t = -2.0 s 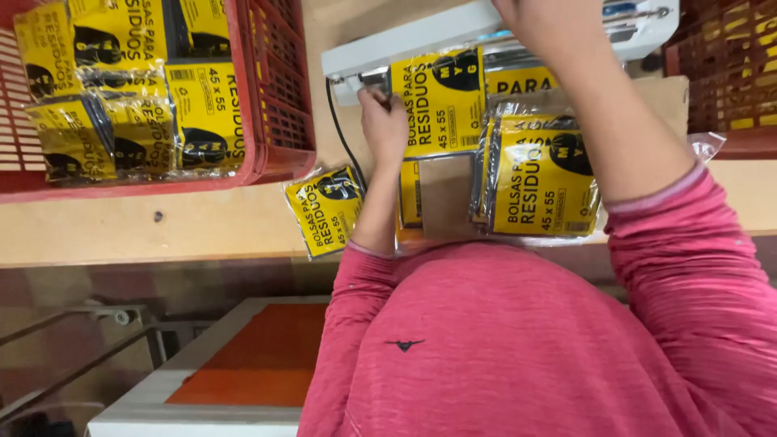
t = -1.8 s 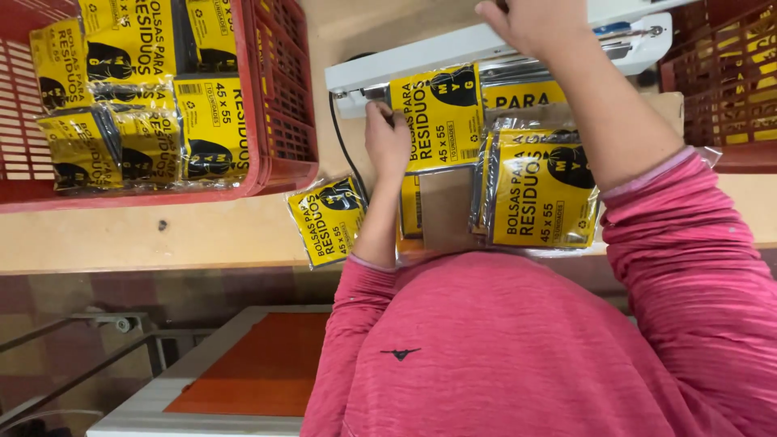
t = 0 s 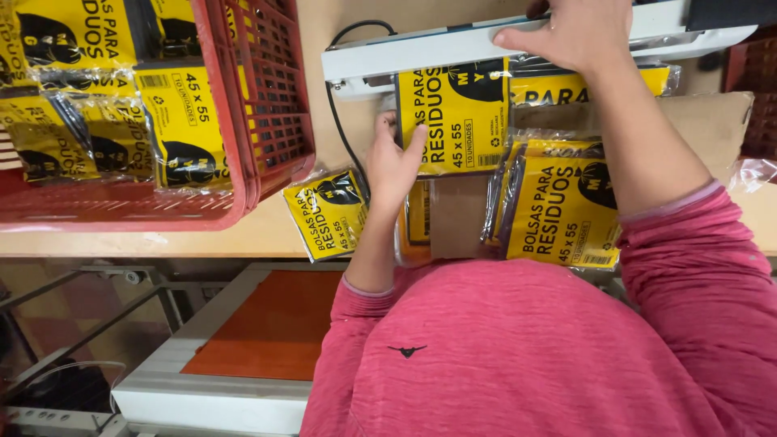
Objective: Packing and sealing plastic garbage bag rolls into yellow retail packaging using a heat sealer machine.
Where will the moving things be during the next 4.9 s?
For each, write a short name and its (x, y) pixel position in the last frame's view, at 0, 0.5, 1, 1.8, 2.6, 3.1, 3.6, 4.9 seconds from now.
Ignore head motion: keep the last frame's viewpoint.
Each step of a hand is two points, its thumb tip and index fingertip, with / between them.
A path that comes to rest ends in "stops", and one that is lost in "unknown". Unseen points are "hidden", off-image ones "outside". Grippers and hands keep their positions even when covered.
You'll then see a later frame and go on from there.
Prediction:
white heat sealer lever: (534, 36) hidden hidden (517, 32) (517, 32) (537, 29) (554, 29) (526, 26)
yellow garbage bag packet: (453, 119) (466, 97) (360, 199) (329, 213) stops
yellow garbage bag packet: (565, 206) (565, 206) (565, 206) (532, 233) (441, 122) (443, 122) (448, 124) (441, 111)
left hand: (423, 127)/(401, 117) (419, 116)/(404, 97) (335, 226)/(315, 212) (472, 172)/(471, 162) (393, 92)/(372, 93) (396, 93)/(372, 96) (412, 104)/(388, 93) (406, 118)/(385, 107)

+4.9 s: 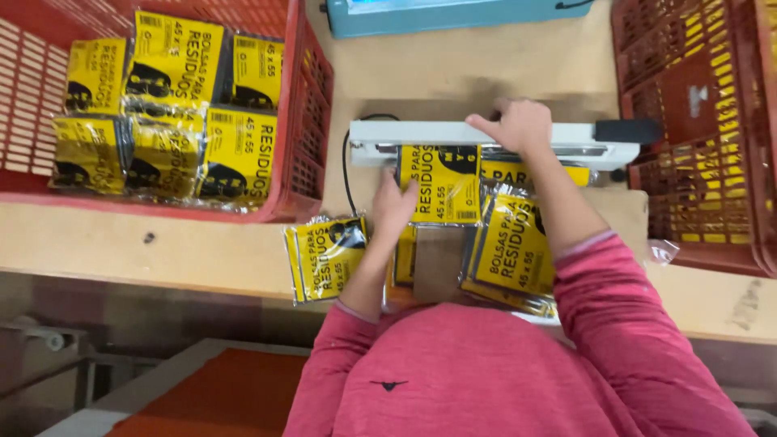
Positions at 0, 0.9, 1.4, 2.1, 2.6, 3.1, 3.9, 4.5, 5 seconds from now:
white heat sealer lever: (504, 132) (514, 134) (514, 134) (514, 134) (514, 134) (513, 136) (517, 130) (513, 146) (514, 146)
yellow garbage bag packet: (439, 183) (339, 269) stops
yellow garbage bag packet: (520, 246) (528, 263) (493, 271) (429, 240) (439, 202) stops
left hand: (414, 181)/(398, 173) (322, 282)/(301, 272) (435, 266)/(420, 235) (390, 203)/(394, 200) (411, 178)/(396, 175) (404, 176)/(400, 163) (408, 174)/(400, 153) (404, 177)/(394, 169) (416, 201)/(402, 191)
right hand: (469, 120)/(500, 121) (545, 224)/(552, 213) (523, 236)/(529, 234) (460, 203)/(468, 195) (485, 166)/(484, 157) (469, 120)/(496, 122) (455, 112)/(483, 113) (468, 127)/(490, 133) (461, 153)/(495, 141)

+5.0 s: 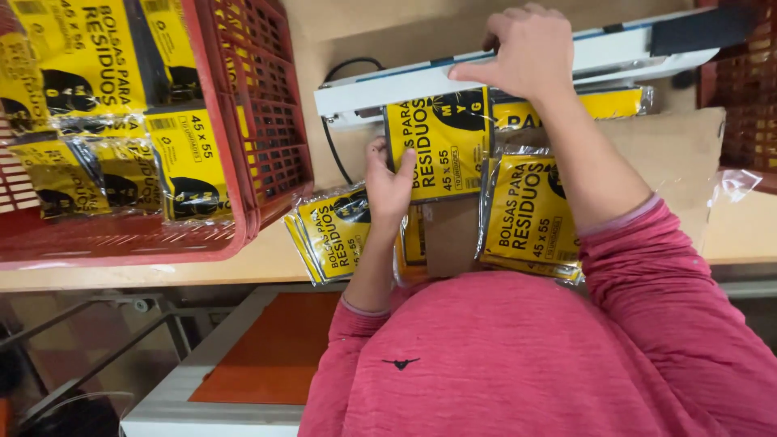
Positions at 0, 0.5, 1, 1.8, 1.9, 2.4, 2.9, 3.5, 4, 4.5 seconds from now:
white heat sealer lever: (522, 67) (519, 61) (518, 64) (506, 92) (505, 118) (505, 118) (505, 118) (505, 118) (505, 118) hidden
yellow garbage bag packet: (439, 143) (440, 139) (439, 140) (423, 162) (407, 188) (347, 239) stops
yellow garbage bag packet: (537, 209) (537, 209) (537, 209) (537, 209) (537, 209) (546, 201) (513, 244) (449, 184) (444, 139) (445, 138)
left hand: (409, 150)/(391, 139) (419, 160)/(401, 148) (417, 158)/(388, 144) (393, 182)/(381, 169) (380, 210)/(367, 196) (338, 243)/(302, 245) (454, 194)/(442, 165) (397, 137)/(396, 134) (398, 123)/(381, 127) (397, 123)/(386, 126)
right hand: (456, 82)/(498, 56) (461, 74)/(495, 49) (461, 66)/(499, 47) (486, 63)/(494, 57) (516, 120)/(529, 111) (613, 155)/(615, 147) (564, 202)/(566, 202) (490, 121)/(498, 112) (492, 80)/(510, 68) unknown

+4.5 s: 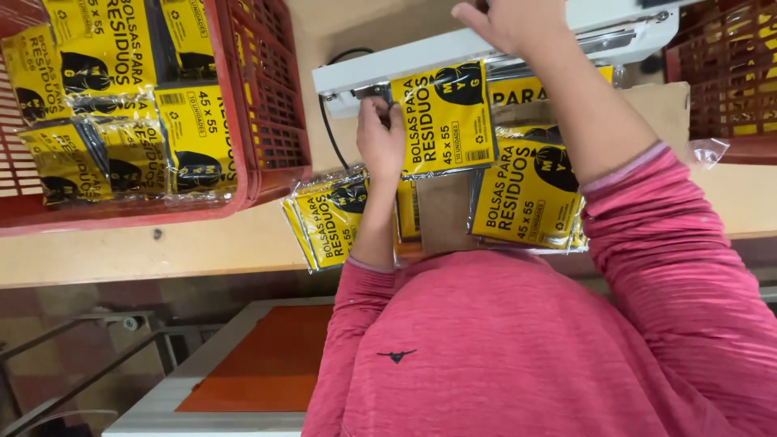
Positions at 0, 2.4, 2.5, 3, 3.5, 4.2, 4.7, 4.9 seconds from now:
yellow garbage bag packet: (442, 119) (443, 131) (432, 143) (372, 214) (372, 217) (344, 218) stops
yellow garbage bag packet: (529, 192) (529, 192) (529, 192) (529, 192) (529, 192) (546, 204) (472, 164) (461, 131)
left hand: (395, 105)/(385, 108) (409, 153)/(394, 137) (396, 171)/(384, 155) (340, 236)/(332, 230) (335, 240)/(327, 234) (477, 184)/(461, 165) (418, 121)/(419, 120) (410, 111)/(391, 115)

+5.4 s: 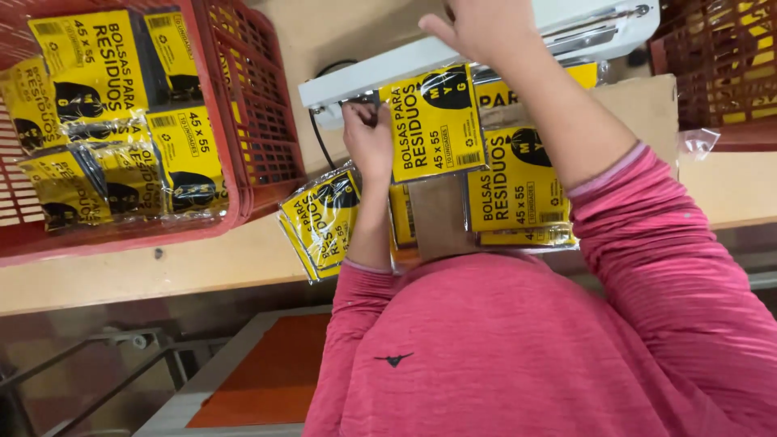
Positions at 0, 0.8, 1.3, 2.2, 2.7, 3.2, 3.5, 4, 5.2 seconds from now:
white heat sealer lever: (480, 39) (488, 45) (488, 43) (472, 56) (460, 67) (460, 67) (460, 67) (460, 67) (478, 39)
yellow garbage bag packet: (433, 123) (436, 128) (436, 126) (436, 120) (347, 216) (329, 224) stops
yellow garbage bag packet: (520, 177) (520, 177) (520, 177) (520, 177) (520, 177) (502, 203) (482, 226) (448, 179) (444, 120)
left hand: (383, 101)/(365, 113) (405, 130)/(381, 119) (407, 129)/(383, 118) (399, 140)/(383, 129) (325, 239)/(307, 231) (394, 204)/(372, 188) (433, 209)/(428, 195) (404, 147)/(399, 136) (394, 103)/(385, 104)
right hand: (423, 21)/(458, 15) (436, 52)/(472, 37) (436, 50)/(471, 36) unknown

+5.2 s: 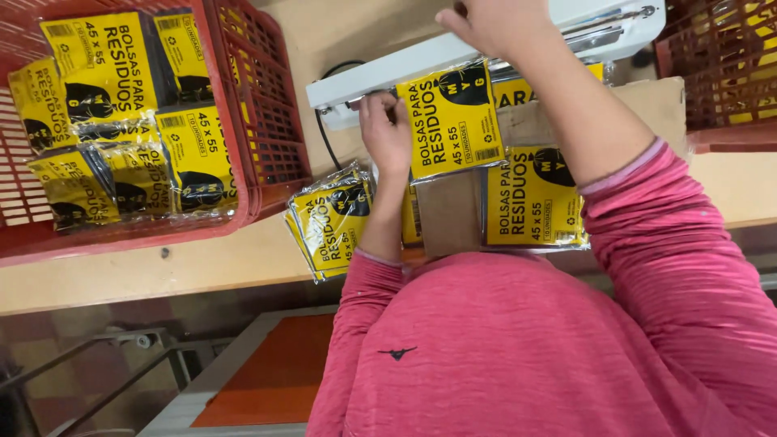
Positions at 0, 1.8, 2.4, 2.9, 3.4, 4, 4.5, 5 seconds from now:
yellow garbage bag packet: (450, 120) (444, 107) (389, 160) (338, 219) (339, 208) stops
yellow garbage bag packet: (537, 197) (537, 197) (537, 197) (537, 197) (545, 193) (475, 146) (458, 112) (459, 106)
left hand: (401, 103)/(393, 104) (415, 125)/(392, 115) (354, 190)/(348, 184) (381, 200)/(359, 190) (498, 150)/(491, 144) (419, 121)/(399, 116) (416, 100)/(393, 102) (412, 95)/(393, 103)

